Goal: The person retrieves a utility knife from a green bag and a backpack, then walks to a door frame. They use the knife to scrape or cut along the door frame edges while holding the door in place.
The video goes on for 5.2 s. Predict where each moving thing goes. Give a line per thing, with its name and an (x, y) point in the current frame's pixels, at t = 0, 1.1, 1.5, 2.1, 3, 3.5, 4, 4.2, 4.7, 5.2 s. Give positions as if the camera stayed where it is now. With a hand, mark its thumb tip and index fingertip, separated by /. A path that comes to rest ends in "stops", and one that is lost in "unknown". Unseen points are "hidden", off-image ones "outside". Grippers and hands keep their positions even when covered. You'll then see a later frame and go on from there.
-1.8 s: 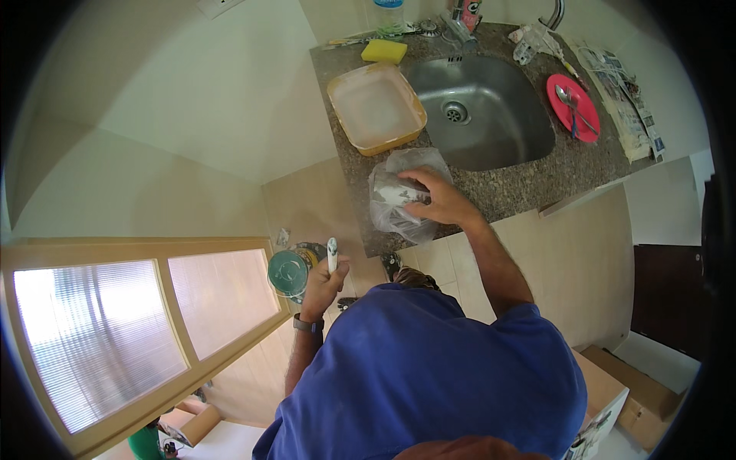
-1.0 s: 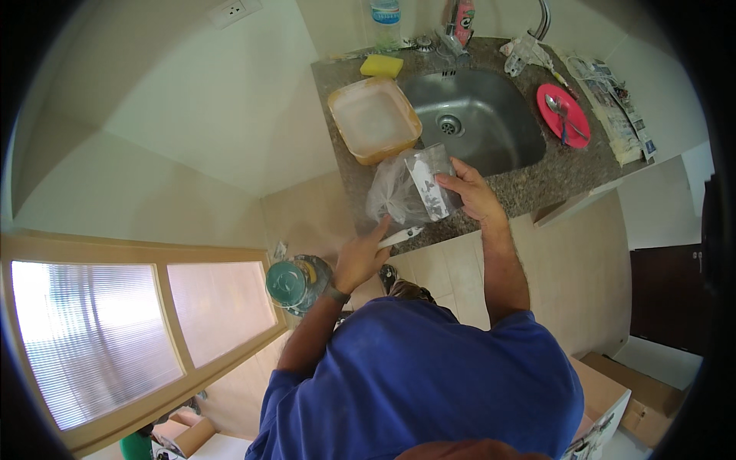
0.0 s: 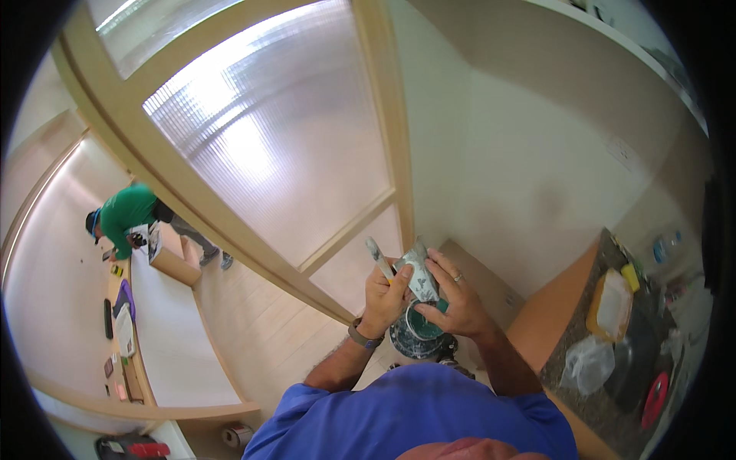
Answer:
paint-stained gray sandpaper sheet: (420, 276) (418, 156) (403, 22) outside outside outside outside outside outside outside
slim paint-stained hand tool: (381, 260) (379, 162) (286, 129) (136, 101) (97, 142) (99, 142) (96, 151) (105, 151) (105, 150) (106, 157)
left hand: (406, 267)/(406, 268) (402, 168)/(412, 177) (290, 130)/(283, 115) (132, 113)/(119, 93) (99, 143)/(89, 128) (101, 145)/(92, 129) (99, 153)/(91, 138) (105, 153)/(97, 139) (105, 152)/(98, 137) (107, 156)/(100, 143)
right hand: (424, 301)/(431, 261) (425, 183)/(415, 147) (411, 47)/(412, 18) outside outside outside outside outside outside outside

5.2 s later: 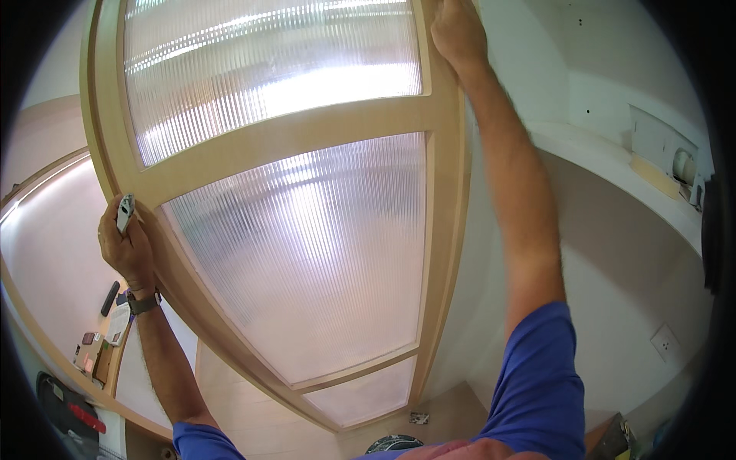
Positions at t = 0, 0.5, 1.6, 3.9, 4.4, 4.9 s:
paint-stained gray sandpaper sheet: (448, 13) outside (464, 68) outside outside outside
right hand: (448, 4)/outside (439, 8)/outside (462, 94)/(468, 76) outside outside outside

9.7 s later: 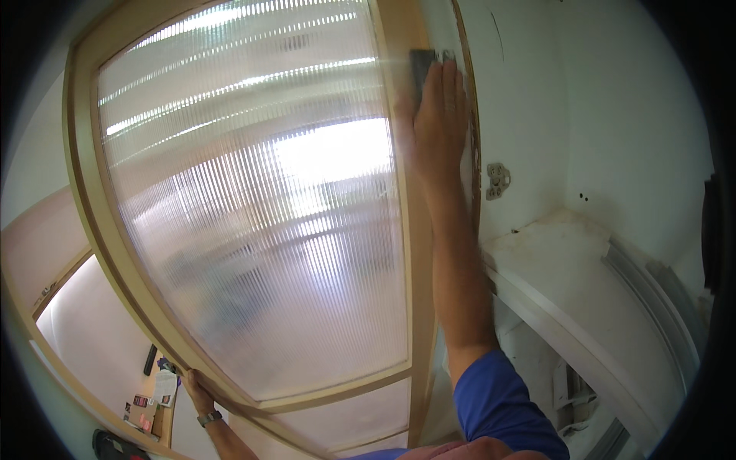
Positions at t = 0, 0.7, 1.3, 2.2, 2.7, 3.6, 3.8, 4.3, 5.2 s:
paint-stained gray sandpaper sheet: (429, 69) hidden hidden outside outside outside outside outside outside
slim paint-stained hand tool: (170, 367) (181, 369) (183, 375) (183, 372) (181, 372) (179, 363) hidden hidden (178, 372)
left hand: (187, 373)/(186, 360) (194, 373)/(189, 359) (197, 377)/(189, 363) (198, 375)/(190, 360) (193, 376)/(189, 360) (197, 365)/(194, 356) (200, 358)/(195, 350) (199, 359)/(192, 351) (191, 377)/(192, 367)
right hand: (404, 93)/(438, 68) outside outside outside outside outside (425, 8)/outside (431, 4)/outside outside

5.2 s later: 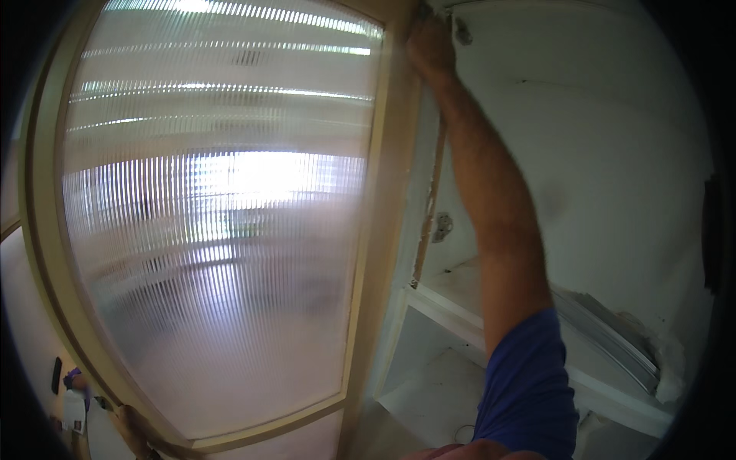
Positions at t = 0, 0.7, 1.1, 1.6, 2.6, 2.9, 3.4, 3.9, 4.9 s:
paint-stained gray sandpaper sheet: (425, 16) hidden hidden hidden hidden hidden (430, 14) (422, 18) (426, 34)
left hand: (120, 409)/(119, 398) (121, 396)/(111, 381) (119, 399)/(109, 386) (119, 404)/(111, 390) (118, 405)/(110, 393) (122, 405)/(111, 389) (124, 401)/(115, 385) (121, 400)/(113, 387) (122, 395)/(113, 379)
right hand: (419, 24)/(425, 23) (428, 20)/(429, 9) (421, 10)/(421, 3) (424, 21)/(425, 14) (421, 12)/(423, 10) (426, 19)/(428, 11) (429, 8)/(434, 7) (416, 19)/(421, 10) (433, 14)/(435, 9)

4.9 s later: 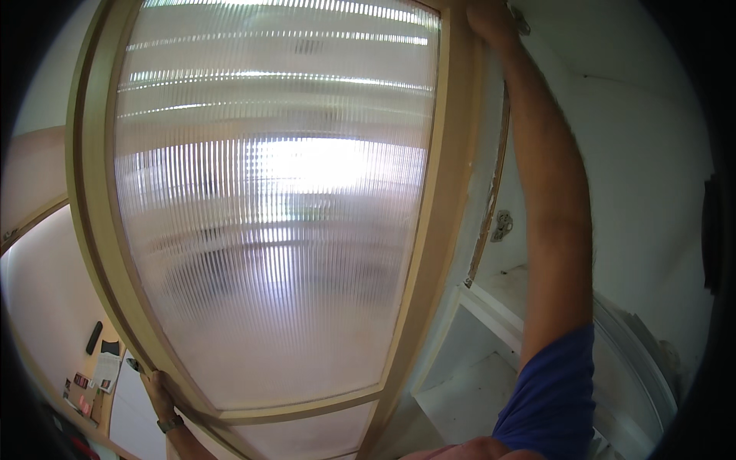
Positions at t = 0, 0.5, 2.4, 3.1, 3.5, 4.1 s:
paint-stained gray sandpaper sheet: (474, 22) (477, 32) hidden (479, 178) (478, 162) (476, 133)
right hand: (479, 2)/outside (475, 42)/(478, 36) unknown

